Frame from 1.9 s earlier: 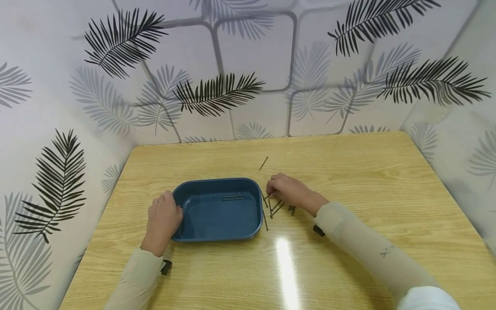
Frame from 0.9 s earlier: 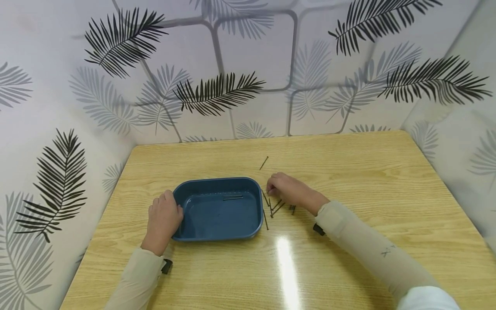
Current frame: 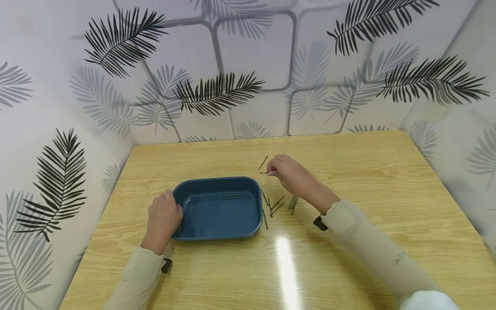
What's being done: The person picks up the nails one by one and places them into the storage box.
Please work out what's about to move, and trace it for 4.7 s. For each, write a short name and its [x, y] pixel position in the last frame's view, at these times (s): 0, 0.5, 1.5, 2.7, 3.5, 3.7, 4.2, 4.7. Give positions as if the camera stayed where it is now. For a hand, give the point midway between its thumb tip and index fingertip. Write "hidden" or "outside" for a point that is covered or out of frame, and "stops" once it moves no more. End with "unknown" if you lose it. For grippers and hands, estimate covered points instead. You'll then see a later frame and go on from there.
thin dark metal nail: [267, 173] [254, 184] [229, 196] hidden hidden hidden hidden [232, 201]
right hand: [268, 172] [256, 181] [234, 195] [233, 197] [231, 195] [231, 195] [230, 195] [232, 191]

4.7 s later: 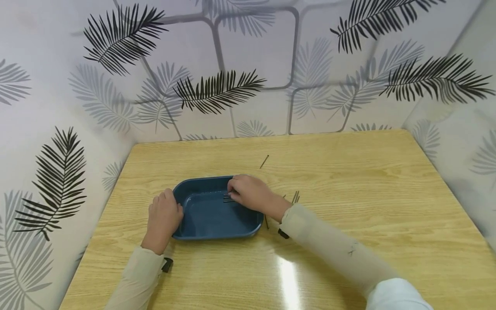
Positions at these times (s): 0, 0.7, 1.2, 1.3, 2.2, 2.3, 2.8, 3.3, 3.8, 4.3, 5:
thin dark metal nail: [284, 196] [284, 196] [284, 196] [284, 196] [273, 205] [273, 205] [274, 207] [274, 209] [274, 209] [273, 202] [267, 192]
right hand: [233, 191] [267, 172] [284, 185] [284, 188] [277, 199] [276, 200] [276, 201] [275, 203] [276, 202] [276, 197] [270, 188]

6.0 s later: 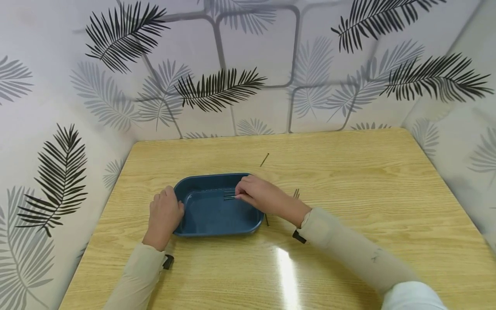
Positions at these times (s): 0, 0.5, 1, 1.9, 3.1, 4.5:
right hand: [240, 194] [234, 197] [233, 199] [232, 197] [228, 194] [278, 190]

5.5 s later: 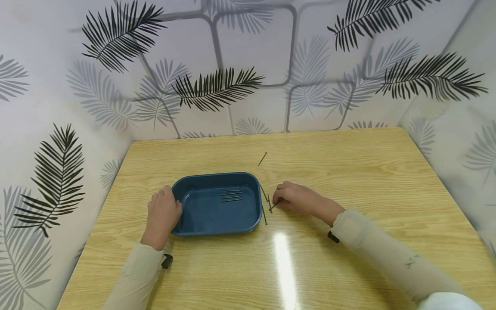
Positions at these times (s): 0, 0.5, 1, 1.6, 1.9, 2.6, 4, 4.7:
thin dark metal nail: [275, 205] [274, 205] [274, 205] [274, 194] [274, 185] [250, 189] [226, 203] [227, 205]
right hand: [275, 201] [274, 202] [274, 201] [276, 190] [275, 184] [253, 188] [232, 198] [232, 199]

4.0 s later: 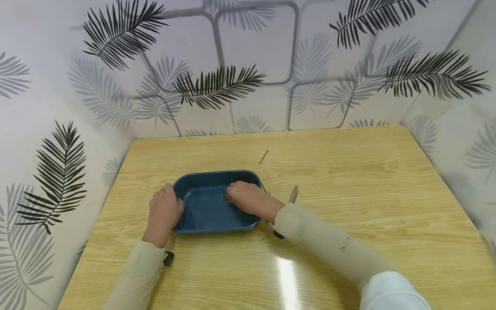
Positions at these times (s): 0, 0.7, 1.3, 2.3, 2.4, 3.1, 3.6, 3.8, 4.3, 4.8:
right hand: [233, 196] [233, 197] [233, 198] [228, 194] [228, 192] [266, 174] [290, 176] [293, 181] [292, 191] [291, 195]

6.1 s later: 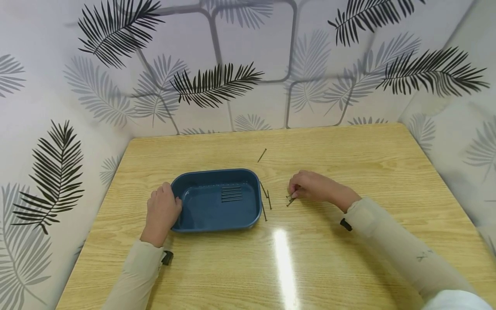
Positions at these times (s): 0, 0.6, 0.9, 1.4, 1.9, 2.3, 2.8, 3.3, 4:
thin dark metal nail: [291, 195] [286, 187] [284, 187] [275, 188] [264, 190] [252, 187] [237, 190] [226, 197] [225, 202]
right hand: [291, 193] [287, 185] [285, 185] [277, 186] [266, 187] [255, 186] [242, 188] [232, 194] [229, 200]

